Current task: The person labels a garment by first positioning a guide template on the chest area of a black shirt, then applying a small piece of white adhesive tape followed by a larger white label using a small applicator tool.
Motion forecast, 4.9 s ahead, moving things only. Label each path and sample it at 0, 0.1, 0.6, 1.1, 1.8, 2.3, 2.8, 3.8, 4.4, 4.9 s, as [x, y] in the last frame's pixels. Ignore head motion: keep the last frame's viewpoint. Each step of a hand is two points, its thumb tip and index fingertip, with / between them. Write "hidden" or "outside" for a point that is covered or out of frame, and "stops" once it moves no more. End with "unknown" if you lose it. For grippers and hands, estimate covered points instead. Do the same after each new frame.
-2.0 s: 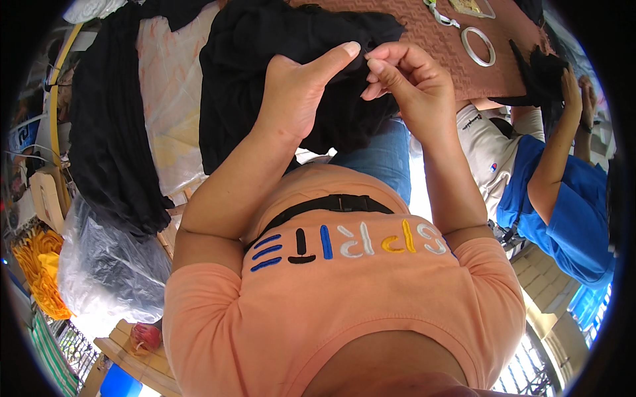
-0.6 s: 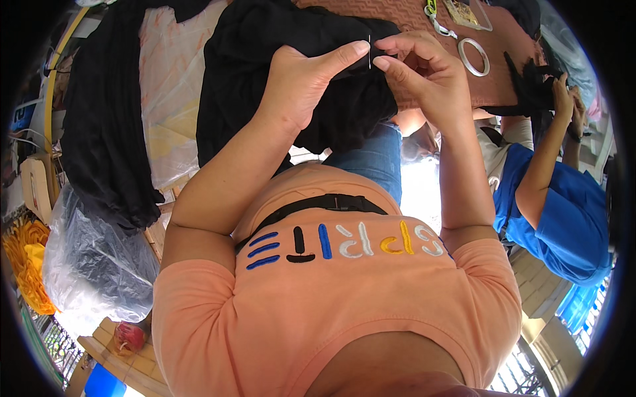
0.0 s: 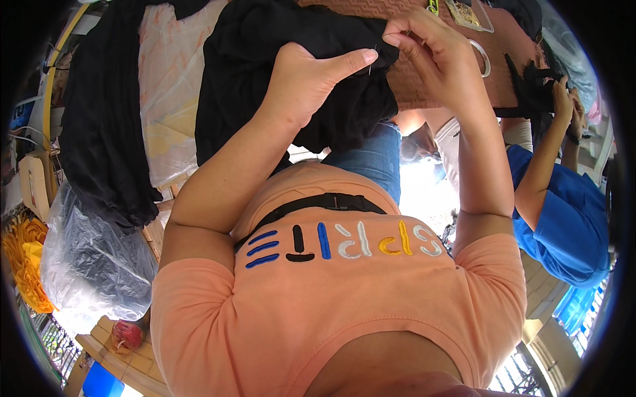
sewing needle: [373, 60] [373, 60] [367, 55] [359, 45] [338, 22] [351, 34] [370, 32] hidden hidden hidden
left hand: [373, 54]/[348, 73] [374, 54]/[349, 73] [368, 49]/[345, 69] [358, 39]/[340, 61] [331, 12]/[332, 12] [346, 27]/[351, 26] [361, 49]/[351, 51] [367, 66]/[365, 60] [328, 35]/[316, 53] [345, 65]/[328, 43]
right hand: [394, 40]/[394, 31] [387, 36]/[392, 31] [393, 41]/[397, 36] [383, 38]/[384, 31] [385, 163]/[385, 148] [356, 50]/[377, 35] [383, 36]/[378, 22] unknown

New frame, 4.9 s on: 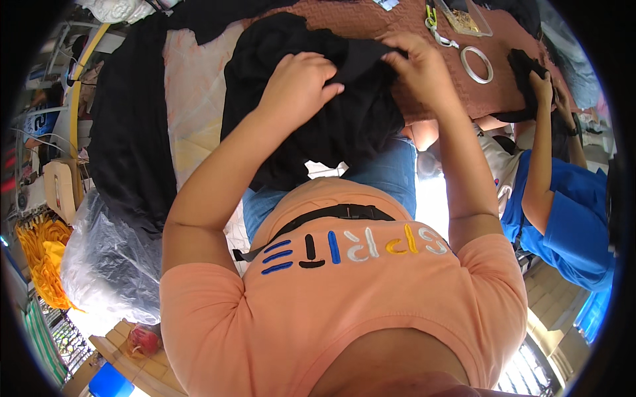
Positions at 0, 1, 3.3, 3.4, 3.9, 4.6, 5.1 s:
black shirt: [313, 99] [463, 140] [306, 105] [306, 105] [323, 101] [326, 95] [318, 103]

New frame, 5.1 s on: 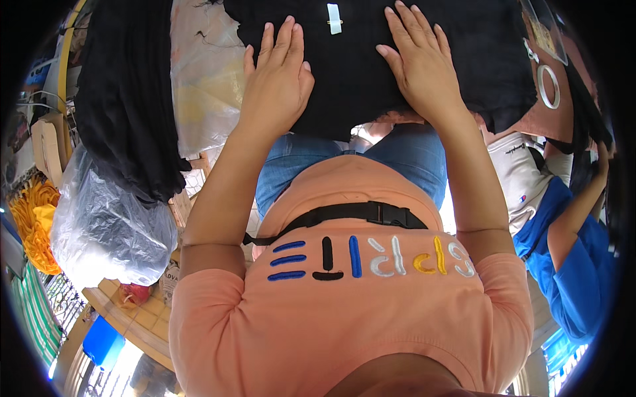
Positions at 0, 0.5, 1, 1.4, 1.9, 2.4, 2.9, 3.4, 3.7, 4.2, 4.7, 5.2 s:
left hand: [302, 65]/[301, 27] [344, 88]/[345, 40] [352, 97]/[345, 47] [355, 95]/[350, 49] [345, 90]/[345, 33] [344, 89]/[349, 36] [342, 86]/[348, 37] [333, 90]/[332, 51] [339, 141]/[349, 116] [335, 122]/[342, 114] [341, 107]/[342, 100] [324, 89]/[323, 84]
right hand: [395, 39]/[389, 11] [383, 50]/[389, 12] [383, 20]/[366, 0] [365, 14]/[349, 5] [360, 24]/[359, 17] [357, 23]/[357, 16] [358, 21]/[357, 14] [410, 89]/[399, 81] [358, 156]/[358, 133] [421, 134]/[417, 136] [431, 64]/[428, 54] [470, 34]/[460, 29]

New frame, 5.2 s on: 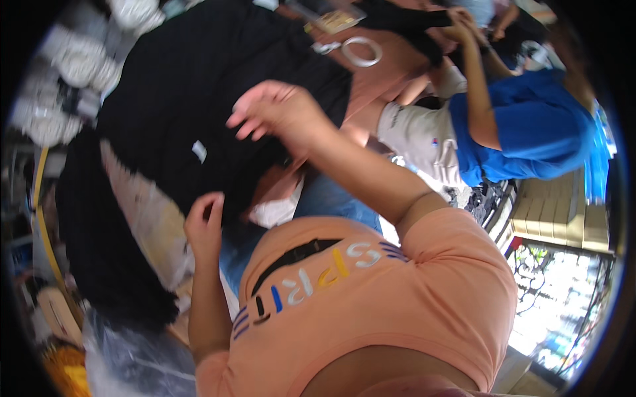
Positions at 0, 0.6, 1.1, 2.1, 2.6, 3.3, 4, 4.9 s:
black shirt: [219, 94] [219, 94] [220, 163] [201, 130] [219, 123] [204, 131] stops
white tape strip with small gold emblem: [200, 151] [200, 151] [200, 151] [206, 104] [211, 106] [171, 134] [172, 138] [172, 140]
left hand: [219, 198]/[218, 195] [242, 197]/[232, 187] [243, 175]/[233, 169] [174, 162]/[184, 156] [168, 154]/[170, 140] [179, 141]/[171, 129] [172, 140]/[168, 128] [174, 141]/[170, 131]
right hand: [242, 105]/[239, 106] [313, 58]/[303, 55] [292, 77]/[283, 69] [227, 115]/[220, 108] [228, 114]/[222, 105] [232, 120]/[225, 110] [231, 123]/[224, 111] [229, 125]/[223, 111]

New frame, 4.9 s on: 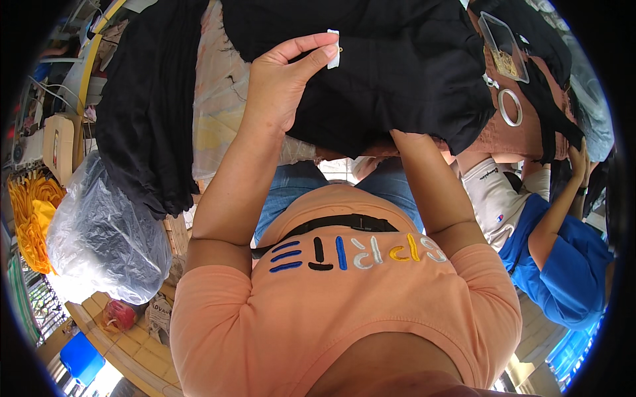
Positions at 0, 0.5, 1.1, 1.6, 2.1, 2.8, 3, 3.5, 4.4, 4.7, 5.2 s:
black shirt: [368, 67] [368, 67] [375, 62] [367, 88] [363, 91] [369, 88] [368, 89] [362, 97] stops
white tape strip with small gold emblem: [333, 49] [332, 49] [352, 30] [346, 72] [350, 73] [337, 71] [334, 69] [345, 84] stops
left hand: [336, 51]/[332, 38] [334, 50]/[331, 38] [353, 39]/[354, 26] [348, 76]/[348, 64] [352, 77]/[350, 64] [339, 74]/[338, 62] [336, 72]/[334, 60] [343, 88]/[347, 75] [344, 89]/[348, 75] unknown
right hand: [366, 72]/[368, 56] [366, 73]/[369, 56] [372, 82]/[376, 64] [381, 84]/[383, 69] [369, 65]/[364, 58] [584, 113]/[588, 106] [584, 134]/[586, 123] [377, 100]/[369, 90] stops

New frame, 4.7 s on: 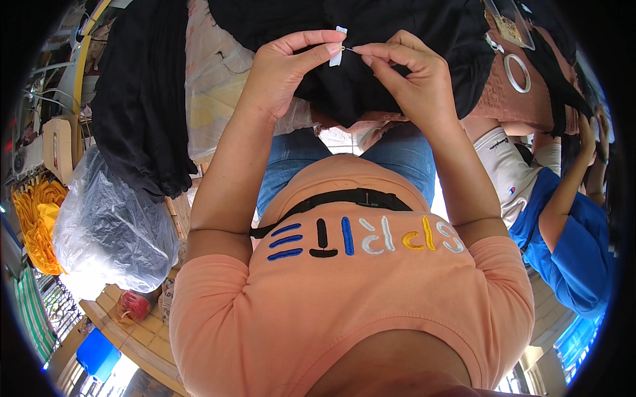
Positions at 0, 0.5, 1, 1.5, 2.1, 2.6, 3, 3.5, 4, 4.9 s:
right hand: [370, 61]/[360, 51] [367, 62]/[360, 51] [362, 61]/[355, 52] [361, 58]/[356, 51] [368, 59]/[364, 49] [367, 57]/[362, 49] [371, 58]/[365, 49] [366, 58]/[359, 51] [354, 50]/[353, 41] outside

